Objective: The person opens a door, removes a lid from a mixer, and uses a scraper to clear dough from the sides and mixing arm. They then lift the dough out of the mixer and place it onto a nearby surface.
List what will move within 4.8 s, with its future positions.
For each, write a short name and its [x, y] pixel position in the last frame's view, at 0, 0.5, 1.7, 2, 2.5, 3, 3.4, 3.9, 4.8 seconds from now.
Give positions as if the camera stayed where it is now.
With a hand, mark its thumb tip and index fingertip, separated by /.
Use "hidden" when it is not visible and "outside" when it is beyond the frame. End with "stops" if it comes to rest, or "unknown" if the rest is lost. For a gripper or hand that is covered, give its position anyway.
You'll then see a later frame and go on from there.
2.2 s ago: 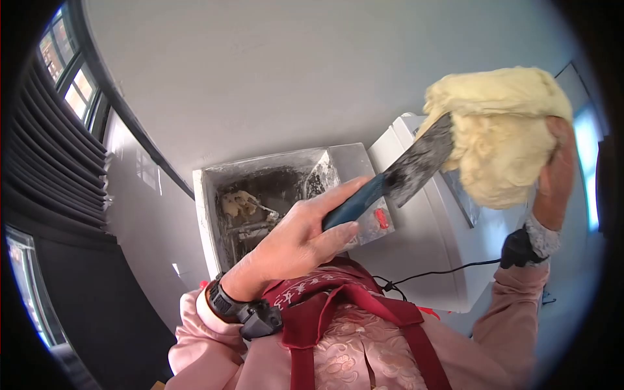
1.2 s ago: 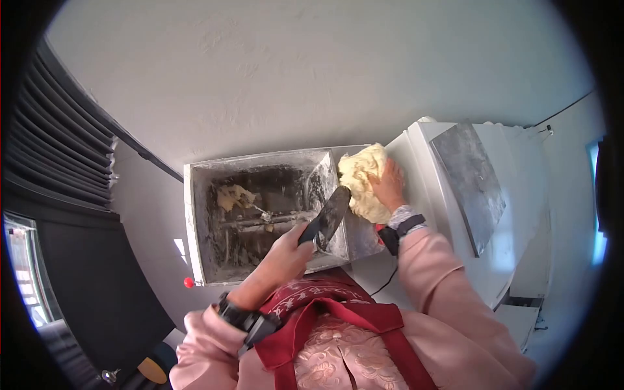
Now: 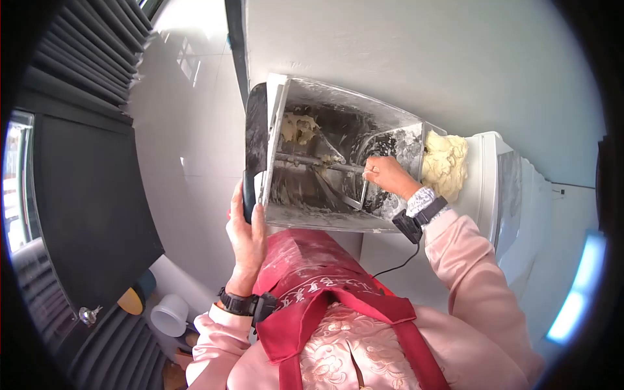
large knife with blue handle: [255, 151] [261, 147] [259, 135] [256, 137] [257, 135] stops
left hand: [257, 206]/[241, 183] [270, 199]/[251, 179] [265, 195]/[249, 178] stops
right hand: [369, 174]/[367, 170] [347, 163]/[338, 162] [341, 144]/[341, 141] [331, 159]/[320, 156] [333, 160]/[328, 157] [337, 146]/[332, 141] [341, 162]/[330, 158] [345, 153]/[339, 151] [326, 153]/[320, 156]

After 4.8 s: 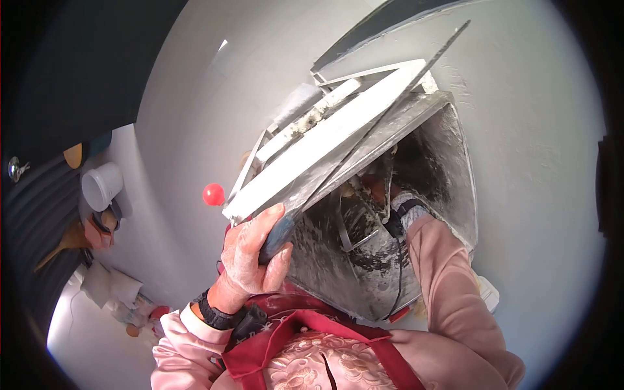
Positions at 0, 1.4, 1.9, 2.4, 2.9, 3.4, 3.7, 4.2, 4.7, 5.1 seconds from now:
large knife with blue handle: [359, 141] [346, 164] [348, 159] [345, 167] [344, 166] [345, 172] [348, 170] [350, 171] [353, 146] [349, 141]
left hand: [281, 241]/[270, 206] [285, 238]/[275, 207] [288, 241]/[282, 211] [285, 238]/[275, 209] [286, 240]/[276, 208] [287, 240]/[277, 210] [291, 240]/[283, 212] [288, 244]/[281, 210] [286, 243]/[279, 204] [282, 241]/[276, 203]
right hand: [369, 178]/[360, 174] [360, 185]/[358, 188] [376, 192]/[370, 188] [383, 193]/[383, 188] [379, 206]/[375, 200] [389, 206]/[388, 194] [380, 187]/[376, 178] [377, 212]/[374, 206] [329, 211]/[326, 208] [331, 193]/[339, 181]

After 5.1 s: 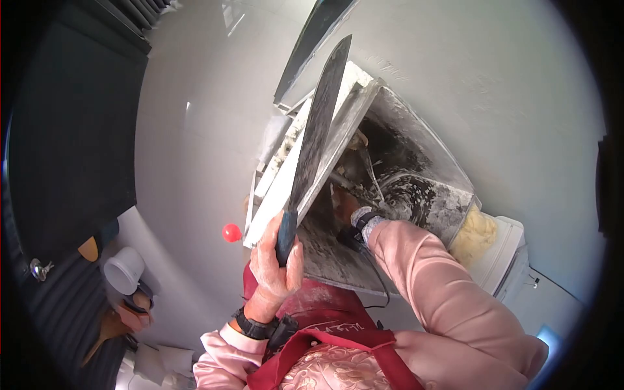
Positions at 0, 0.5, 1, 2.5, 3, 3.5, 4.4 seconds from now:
large knife with blue handle: [312, 151] [311, 147] [316, 151] [336, 163] [293, 149] [280, 145] [292, 152]
small scrap of dough: [335, 204] [324, 213] [312, 223] hidden hidden hidden hidden
left hand: [293, 244]/[277, 217] [293, 246]/[274, 222] [296, 243]/[281, 215] [303, 247]/[293, 218] [288, 243]/[266, 216] stops
right hand: [330, 202]/[333, 189] [330, 196]/[332, 194] [317, 225]/[311, 220] [457, 235]/[455, 221] [359, 188]/[360, 188] [357, 176]/[358, 177] [369, 163]/[368, 163]

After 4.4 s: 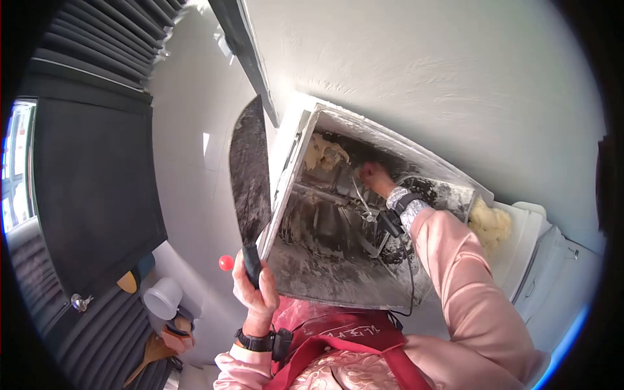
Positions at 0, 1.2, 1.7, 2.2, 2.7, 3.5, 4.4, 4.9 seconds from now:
large knife with blue handle: [252, 193] [266, 195] [263, 194] [262, 192] [267, 195] [261, 190] stops
small piece of dough: hidden hidden hidden [327, 173] [391, 192] hidden hidden hidden
right hand: [363, 174]/[362, 174] [306, 184]/[302, 176] [301, 154]/[311, 158] [331, 165]/[329, 158] [395, 194]/[404, 187] [331, 170]/[329, 157] [325, 156]/[314, 141] [309, 153]/[308, 149]

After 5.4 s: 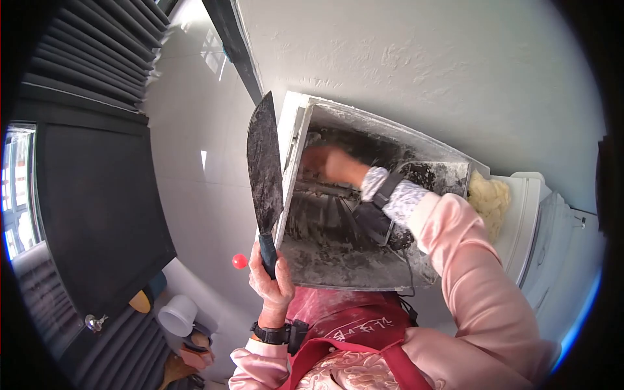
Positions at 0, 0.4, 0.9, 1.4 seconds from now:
large knife with blue handle: [266, 185] [262, 184] [260, 184] [246, 186]
right hand: [313, 170]/[302, 163] [320, 158]/[308, 145] [315, 155]/[307, 149] [331, 154]/[321, 141]

